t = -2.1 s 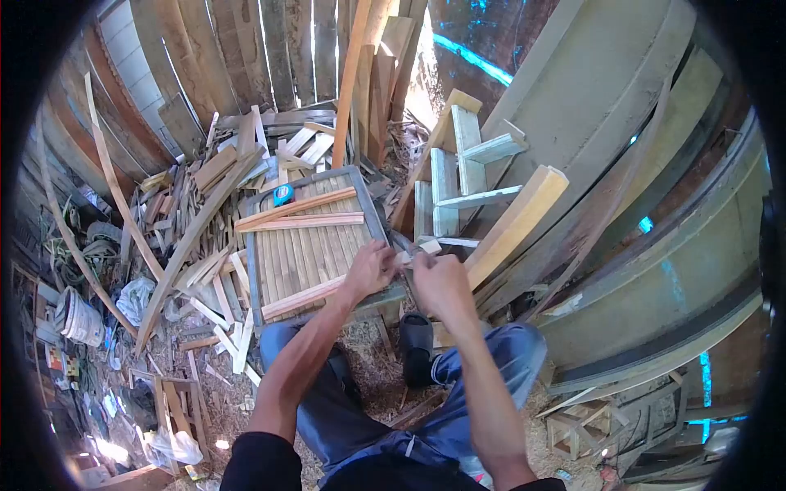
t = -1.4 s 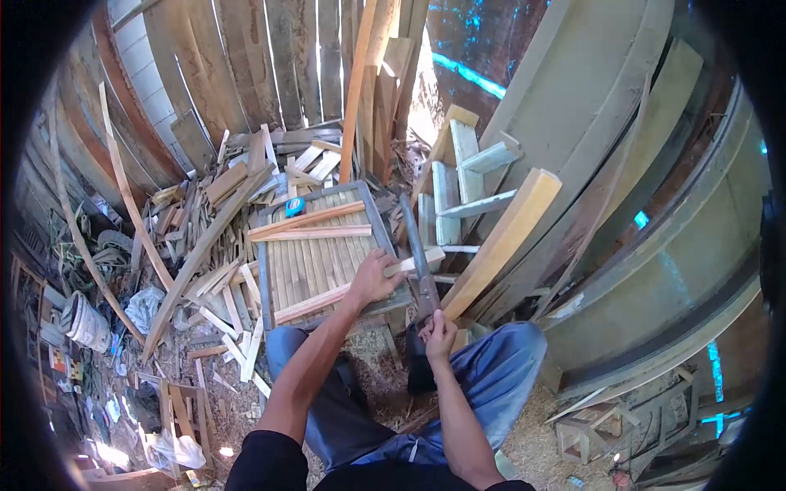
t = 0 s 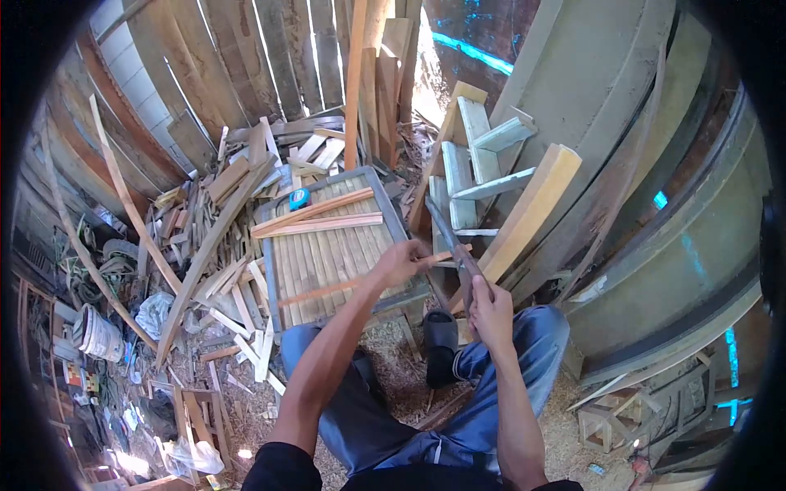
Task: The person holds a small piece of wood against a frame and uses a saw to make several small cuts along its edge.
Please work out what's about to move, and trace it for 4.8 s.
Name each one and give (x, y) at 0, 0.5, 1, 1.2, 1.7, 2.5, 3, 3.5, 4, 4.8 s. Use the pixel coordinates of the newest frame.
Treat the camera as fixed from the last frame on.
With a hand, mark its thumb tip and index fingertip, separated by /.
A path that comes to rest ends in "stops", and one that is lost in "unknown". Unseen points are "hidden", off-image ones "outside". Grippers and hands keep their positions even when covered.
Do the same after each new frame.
hand saw with wooden handle: (459, 254) (468, 277) (476, 297) (467, 291) (457, 281) (463, 297) (461, 303) (453, 307) (455, 298) (455, 298)
right hand: (478, 276)/(466, 297) (472, 301)/(476, 308) (485, 331)/(491, 332) (477, 336)/(480, 340) (470, 325)/(469, 342) (478, 337)/(474, 360) (477, 346)/(474, 369) (466, 350)/(464, 366) (467, 334)/(463, 348) (468, 339)/(465, 363)

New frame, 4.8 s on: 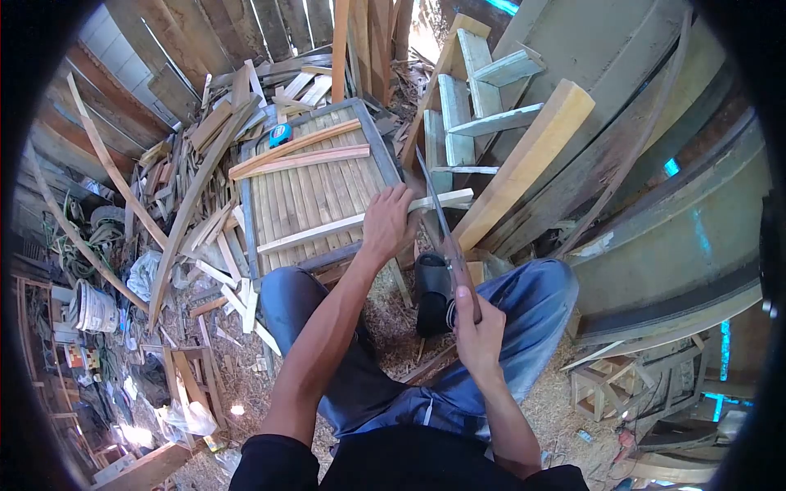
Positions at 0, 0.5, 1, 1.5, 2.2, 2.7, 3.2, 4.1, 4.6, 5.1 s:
hand saw with wooden handle: (448, 239) (446, 238) (440, 218) (443, 216) (439, 204) (447, 208) (465, 232) (450, 221) (442, 196) (449, 220)
left hand: (418, 215)/(412, 201) (419, 216)/(412, 204) (417, 212)/(410, 200) (420, 209)/(416, 195) (422, 212)/(419, 190) (430, 211)/(423, 207) (425, 201)/(417, 195) (422, 207)/(414, 195) (408, 197)/(409, 185) (426, 211)/(421, 189)
right hand: (462, 288)/(458, 315) (456, 279)/(454, 302) (450, 248)/(450, 277) (458, 263)/(446, 279) (447, 248)/(438, 255) (464, 256)/(461, 276) (488, 286)/(483, 308) (470, 268)/(468, 290) (462, 228)/(464, 248) (466, 256)/(466, 280)

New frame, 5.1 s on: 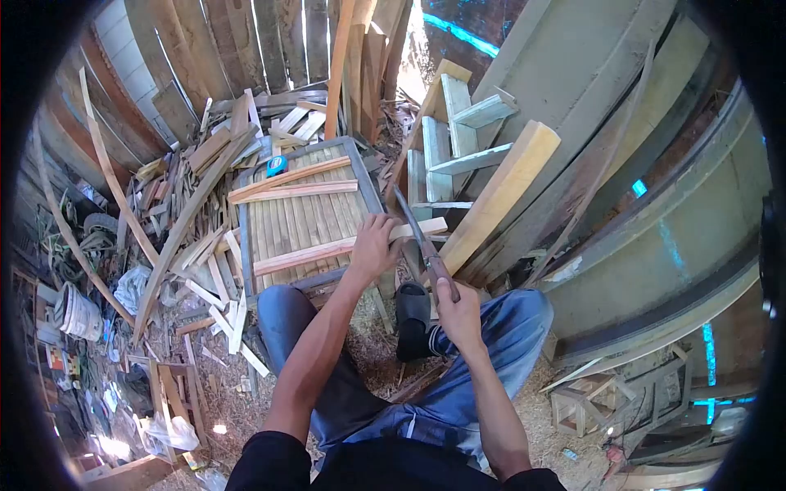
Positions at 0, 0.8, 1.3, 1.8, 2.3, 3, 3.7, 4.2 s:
hand saw with wooden handle: (426, 247) (422, 263) (447, 255) (433, 246) (435, 250) (409, 217) (413, 237) (418, 233)
left hand: (407, 240)/(402, 221) (404, 239)/(400, 225) (405, 240)/(397, 223) (403, 239)/(396, 221) (402, 238)/(395, 224) (400, 238)/(391, 226) (392, 238)/(391, 221) (390, 246)/(392, 232)
right hand: (441, 278)/(441, 300) (426, 305)/(431, 313) (464, 282)/(468, 302) (458, 277)/(457, 296) (459, 268)/(461, 291) (426, 228)/(430, 249) (415, 278)/(413, 280) (420, 275)/(423, 297)

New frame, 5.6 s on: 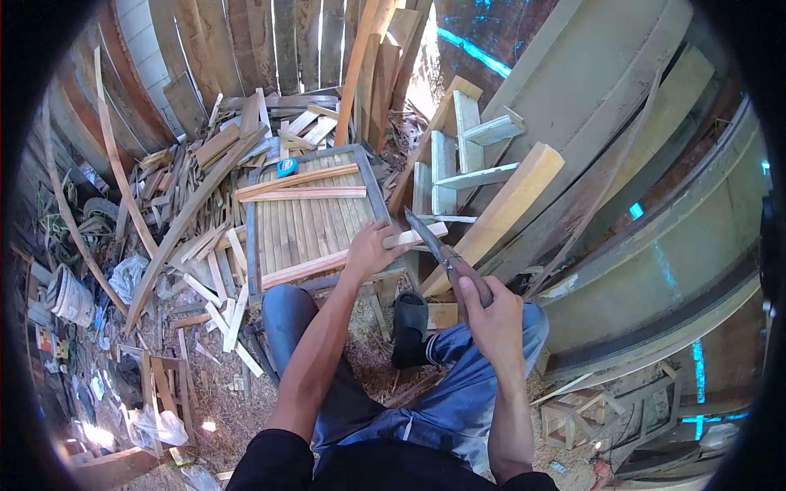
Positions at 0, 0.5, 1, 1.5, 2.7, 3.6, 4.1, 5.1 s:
hand saw with wooden handle: (445, 255) (445, 260) (442, 249) (418, 229) (421, 265) (439, 251) (446, 256) (440, 248)
left hand: (406, 249)/(396, 233) (407, 255)/(397, 238) (406, 255)/(396, 237) (402, 249)/(395, 236) (408, 258)/(397, 243) (407, 259)/(403, 249) (403, 251)/(399, 237) (406, 242)/(395, 225)
right hand: (465, 281)/(472, 293) (466, 283)/(473, 297) (457, 251)/(462, 273) (434, 235)/(438, 249) (418, 302)/(428, 300) (453, 272)/(447, 289) (467, 277)/(467, 296) (460, 278)/(457, 295)

